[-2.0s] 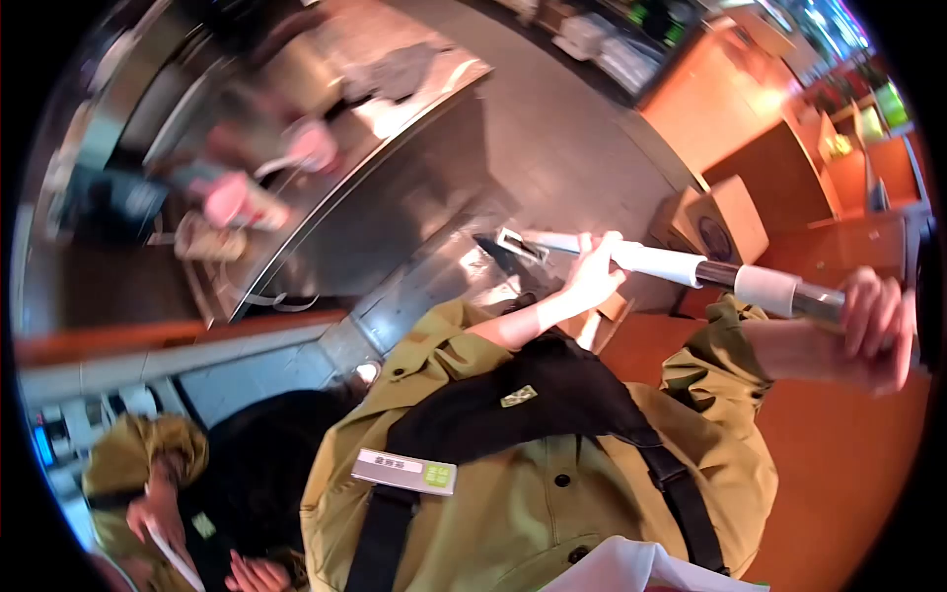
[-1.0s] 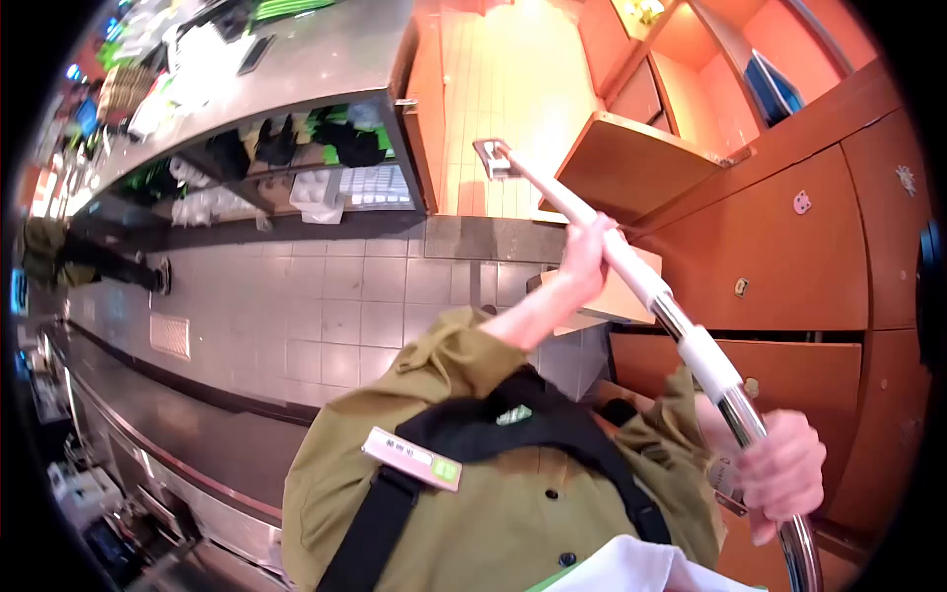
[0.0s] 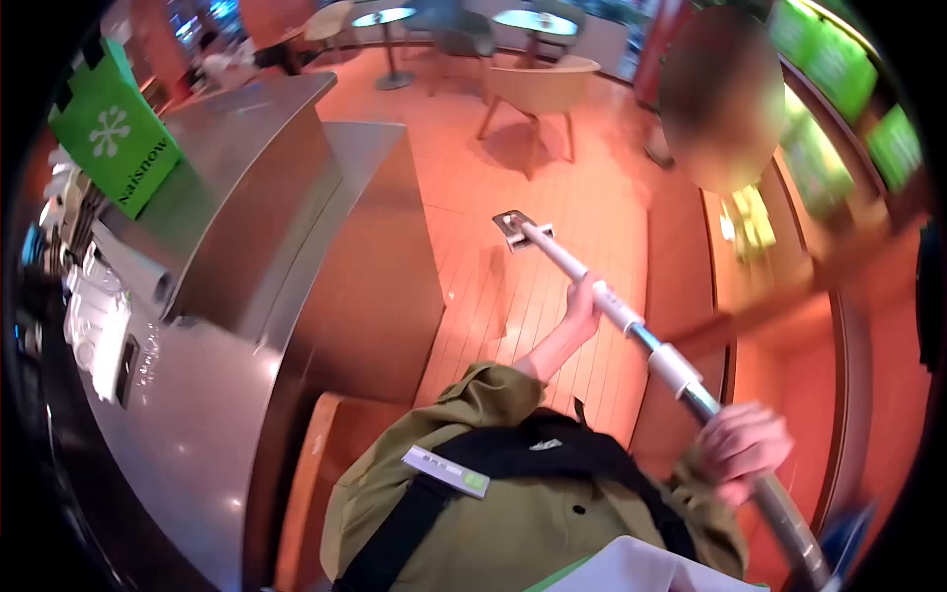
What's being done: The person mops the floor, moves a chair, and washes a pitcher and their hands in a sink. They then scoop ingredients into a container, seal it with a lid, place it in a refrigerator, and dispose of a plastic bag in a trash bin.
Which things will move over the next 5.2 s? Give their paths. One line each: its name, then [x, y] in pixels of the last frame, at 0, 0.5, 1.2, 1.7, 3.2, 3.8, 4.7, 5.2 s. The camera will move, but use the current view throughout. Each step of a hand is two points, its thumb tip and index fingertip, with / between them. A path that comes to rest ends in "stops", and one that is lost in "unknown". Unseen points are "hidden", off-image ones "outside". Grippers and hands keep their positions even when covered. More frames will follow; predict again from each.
flat mop with white and steel handle: [618, 311] [526, 53] [396, 49] [333, 61] [278, 64] [323, 34] [338, 28] [413, 18]
left hand: [597, 270]/[598, 277] [509, 74]/[508, 78] [380, 65]/[378, 70] [350, 71]/[339, 80] [292, 71]/[284, 81] [336, 38]/[336, 41] [345, 32]/[343, 32] [419, 28]/[426, 24]
right hand: [718, 493]/[728, 471] [640, 17]/[645, 17] [484, 7]/[490, 7] [370, 22]/[375, 22] [310, 17]/[313, 19] [317, 15]/[320, 16] outside outside

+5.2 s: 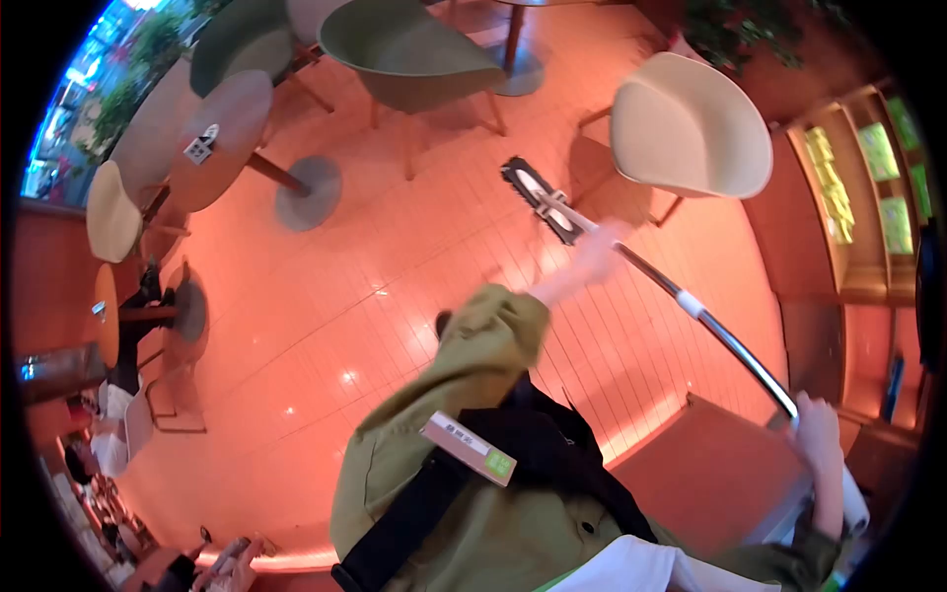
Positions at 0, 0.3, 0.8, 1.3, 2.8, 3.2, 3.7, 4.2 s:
flat mop with white and steel handle: [636, 262] [604, 180] [608, 151] [631, 133] [729, 305] [787, 389] [812, 406] [837, 412]
dark green armchair: [407, 62] [407, 62] [398, 60] [366, 191] [370, 208] [370, 208] hidden hidden
left hand: [620, 250]/[623, 226] [363, 62]/[348, 75] [357, 78]/[356, 88] [334, 271]/[332, 271] [677, 302]/[681, 294] [759, 390]/[759, 388] [788, 408]/[791, 409] [820, 412]/[815, 412]
right hand: [796, 428]/[803, 410] [832, 316]/[837, 304] [816, 169]/[815, 151] [799, 117]/[790, 106] [828, 361]/[838, 346] [830, 461]/[840, 448] [842, 429]/[841, 430] [861, 416]/[860, 419]

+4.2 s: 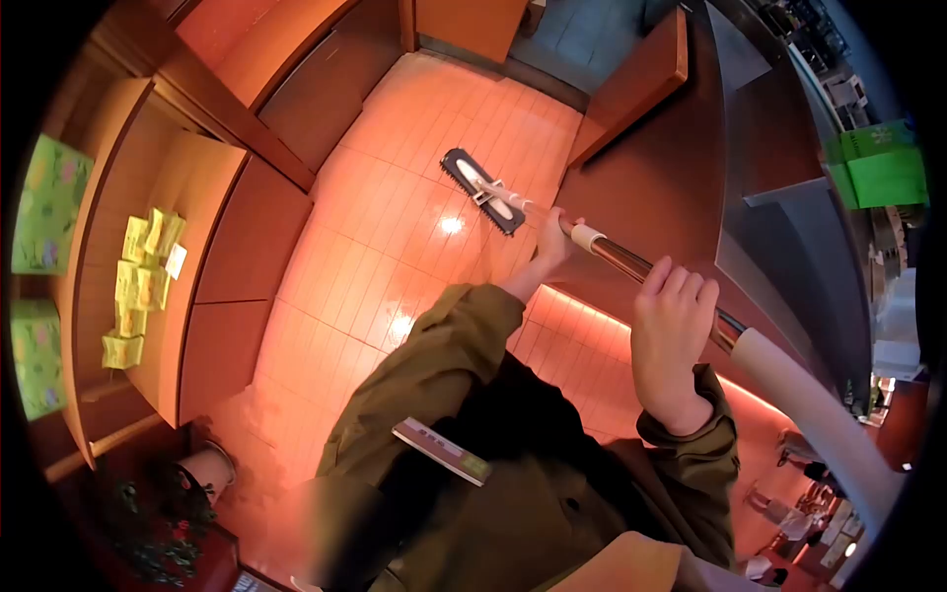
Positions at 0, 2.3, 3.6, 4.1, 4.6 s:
flat mop with white and steel handle: [599, 244] outside outside outside outside
left hand: [566, 207]/[563, 209] outside outside outside outside

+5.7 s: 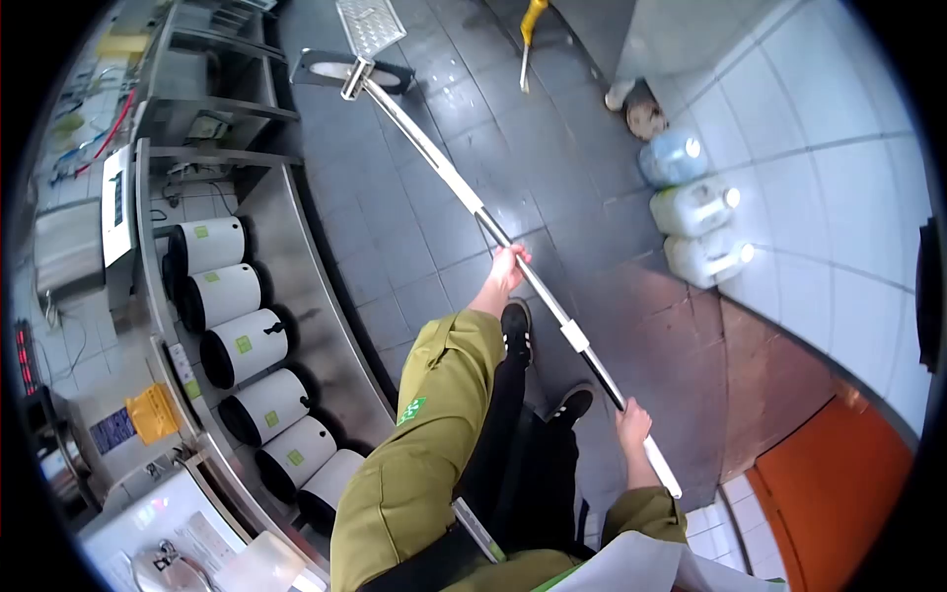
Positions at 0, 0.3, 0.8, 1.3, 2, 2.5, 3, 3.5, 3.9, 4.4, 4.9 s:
flat mop with white and steel handle: [500, 237] [525, 291] [549, 323] [530, 318] hidden hidden hidden hidden hidden hidden hidden
left hand: [524, 250]/[518, 247] [554, 314]/[545, 308] [549, 293]/[547, 301] [565, 349]/[560, 363] outside unknown
right hand: [620, 413]/[629, 412] [606, 447]/[612, 447] [616, 518]/[626, 518] [594, 590]/outside unknown

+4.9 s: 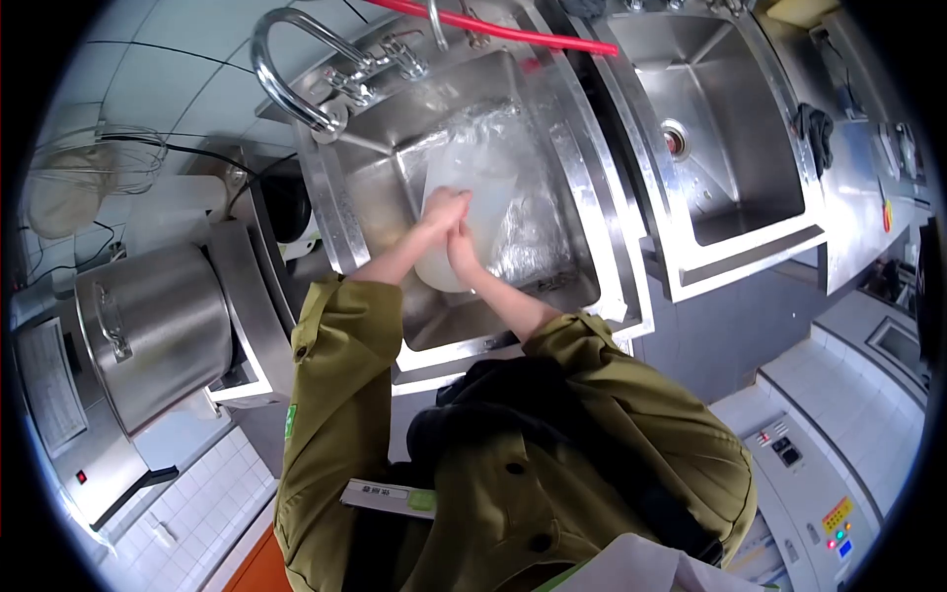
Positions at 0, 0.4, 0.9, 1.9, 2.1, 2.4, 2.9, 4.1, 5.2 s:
large translucent plastic pitcher: [462, 215] [461, 237] [475, 238] [210, 481] [185, 440] [172, 404] [188, 411] stops
left hand: [466, 193]/[463, 203] [450, 196]/[451, 192] [346, 303]/[351, 287] [314, 523]/[316, 514] [331, 525]/[333, 517] [310, 508]/[311, 498] [312, 381]/[320, 364] [344, 133]/[368, 120] [364, 149]/[394, 134]
right hand: [453, 218]/[447, 216] [483, 182]/[455, 203] [415, 142]/[428, 167] [201, 483]/[205, 474] [184, 450]/[186, 440] [201, 425]/[199, 413] [381, 124]/[383, 105] [345, 129]/[354, 128] [369, 135]/[366, 149]

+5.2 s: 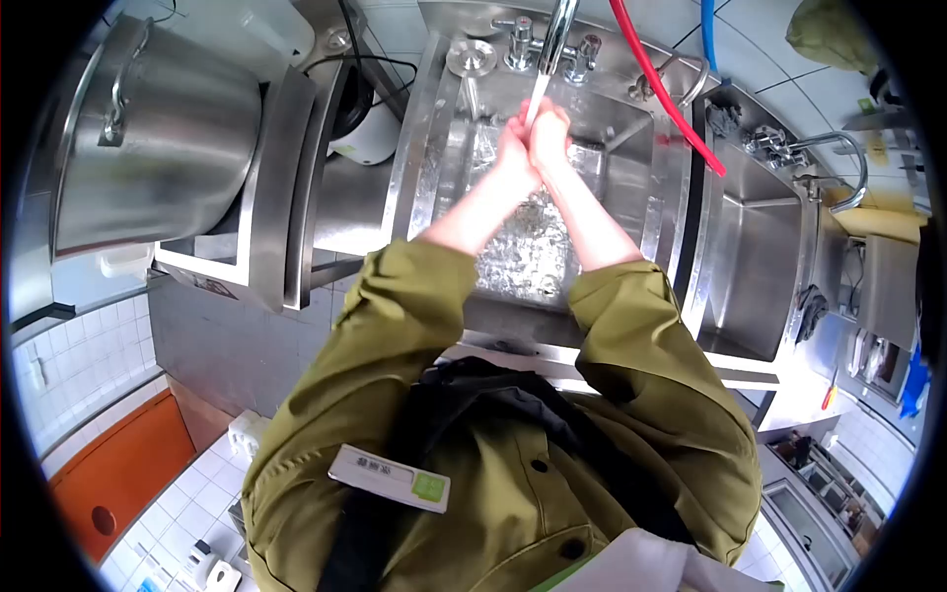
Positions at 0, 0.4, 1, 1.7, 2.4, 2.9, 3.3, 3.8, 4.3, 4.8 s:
left hand: [514, 109]/[551, 118] [526, 118]/[546, 124] [490, 204]/[486, 174] [309, 386]/[308, 381] [259, 451]/[266, 448] [255, 448]/[258, 446] [148, 425]/[150, 424] [193, 458]/[192, 456] [187, 497]/[188, 496] [214, 538]/[216, 538]
right hand: [533, 104]/[520, 111] [527, 132]/[538, 138] [592, 67]/[607, 77] [308, 337]/[305, 332] [263, 298]/[267, 291] [159, 353]/[161, 346] [95, 451]/[95, 454] [108, 494]/[110, 501] [168, 506]/[169, 506] [191, 552]/[194, 553]

